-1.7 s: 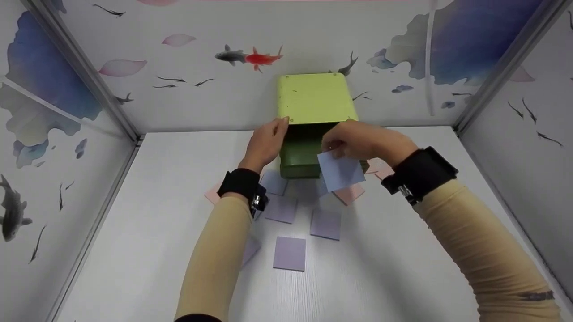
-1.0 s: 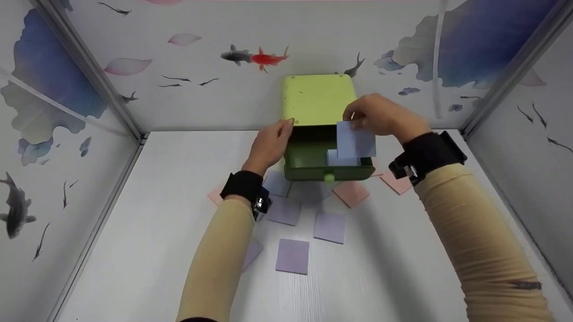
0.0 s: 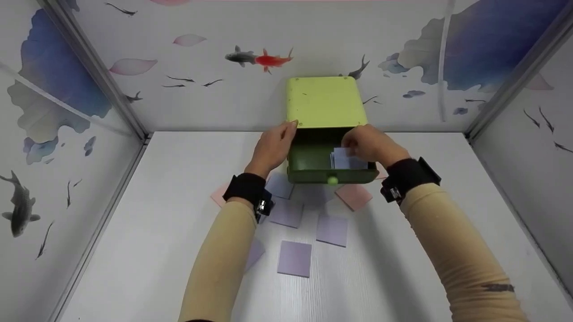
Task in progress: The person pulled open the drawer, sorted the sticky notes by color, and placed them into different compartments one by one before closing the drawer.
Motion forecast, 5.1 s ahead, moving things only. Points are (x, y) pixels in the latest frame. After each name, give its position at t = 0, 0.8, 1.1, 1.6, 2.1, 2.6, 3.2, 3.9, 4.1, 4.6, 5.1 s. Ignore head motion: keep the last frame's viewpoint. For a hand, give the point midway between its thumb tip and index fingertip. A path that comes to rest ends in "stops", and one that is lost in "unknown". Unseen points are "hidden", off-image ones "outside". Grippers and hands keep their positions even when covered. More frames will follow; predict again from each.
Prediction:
left hand: (298, 134) (298, 134) (298, 135) (301, 125) (298, 134) (301, 129) (287, 142) (265, 207) (264, 209) (262, 208) (266, 203)
right hand: (350, 151) (349, 156) (349, 151) (360, 133) (366, 122) (366, 132) stops

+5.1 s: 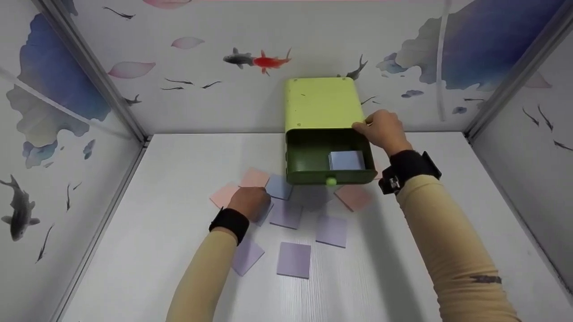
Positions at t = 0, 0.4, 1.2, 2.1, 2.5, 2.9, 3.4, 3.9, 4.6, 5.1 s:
blue sticky note pad: (264, 210) (263, 212) (258, 216) (253, 189) (254, 169) (261, 150) (290, 139) (310, 148) (315, 161) (316, 162)
left hand: (266, 205) (267, 204) (270, 202) (265, 176) (264, 156) (272, 136) (299, 127) (320, 137) (322, 154) (320, 157)

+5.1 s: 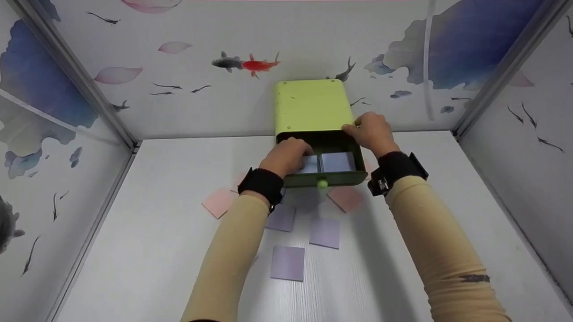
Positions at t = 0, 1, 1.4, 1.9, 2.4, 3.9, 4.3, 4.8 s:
left hand: (311, 159) (309, 160) (303, 153) (277, 143) (258, 158) (280, 189) (279, 196) (276, 195)

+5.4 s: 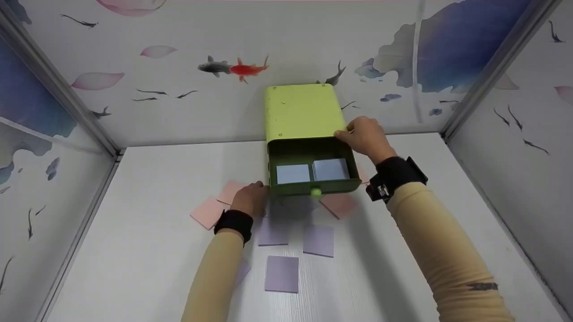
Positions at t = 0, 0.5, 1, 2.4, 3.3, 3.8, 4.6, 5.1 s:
blue sticky note pad: (268, 203) (265, 204) (259, 201) (241, 182) (242, 158) (259, 147) (293, 154) (295, 168)
left hand: (269, 202) (268, 198) (267, 189) (252, 169) (254, 143) (270, 133) (306, 141) (307, 156)

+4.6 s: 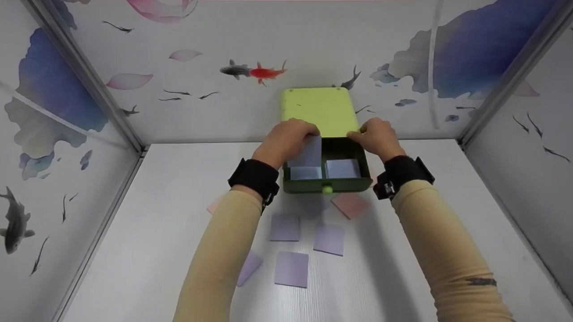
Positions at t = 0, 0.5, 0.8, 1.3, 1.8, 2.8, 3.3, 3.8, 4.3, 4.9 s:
blue sticky note pad: (306, 152) (309, 164) stops
left hand: (319, 140) (320, 155) (318, 159) (316, 164) (316, 166) (305, 137) (299, 131) stops
right hand: (358, 139) (357, 140) (358, 141) (357, 141) (357, 141) (357, 137) (378, 149) (385, 194) (357, 214) (330, 204)

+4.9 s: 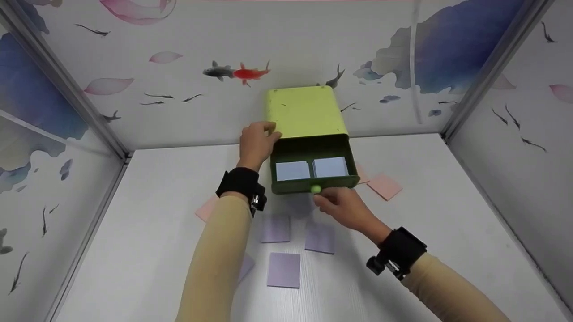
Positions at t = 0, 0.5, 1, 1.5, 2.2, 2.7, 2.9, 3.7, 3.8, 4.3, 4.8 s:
green drawer with round knob: (314, 169) (314, 168) (313, 162) (311, 154) (309, 144) stops
right hand: (319, 203) (317, 196) (317, 186) (314, 176) (311, 157) (310, 153) (309, 153) (313, 174) stops

